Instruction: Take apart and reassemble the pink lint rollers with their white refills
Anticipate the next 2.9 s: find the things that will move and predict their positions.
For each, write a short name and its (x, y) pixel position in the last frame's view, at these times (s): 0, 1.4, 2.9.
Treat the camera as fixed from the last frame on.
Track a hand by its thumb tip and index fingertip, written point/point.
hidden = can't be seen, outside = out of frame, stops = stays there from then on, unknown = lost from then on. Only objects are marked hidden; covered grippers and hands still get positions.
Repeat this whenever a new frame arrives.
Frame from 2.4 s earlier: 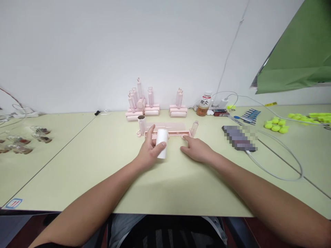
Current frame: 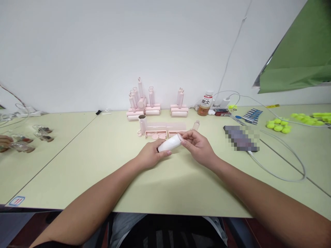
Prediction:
white lint refill roll: (169, 144) (161, 131) (164, 135)
pink lint roller housing: (179, 132) (180, 133) (171, 148)
left hand: (171, 152)/(169, 146) (163, 136)/(160, 140) (168, 141)/(163, 145)
right hand: (181, 140)/(183, 140) (191, 141)/(189, 136) (179, 149)/(171, 141)

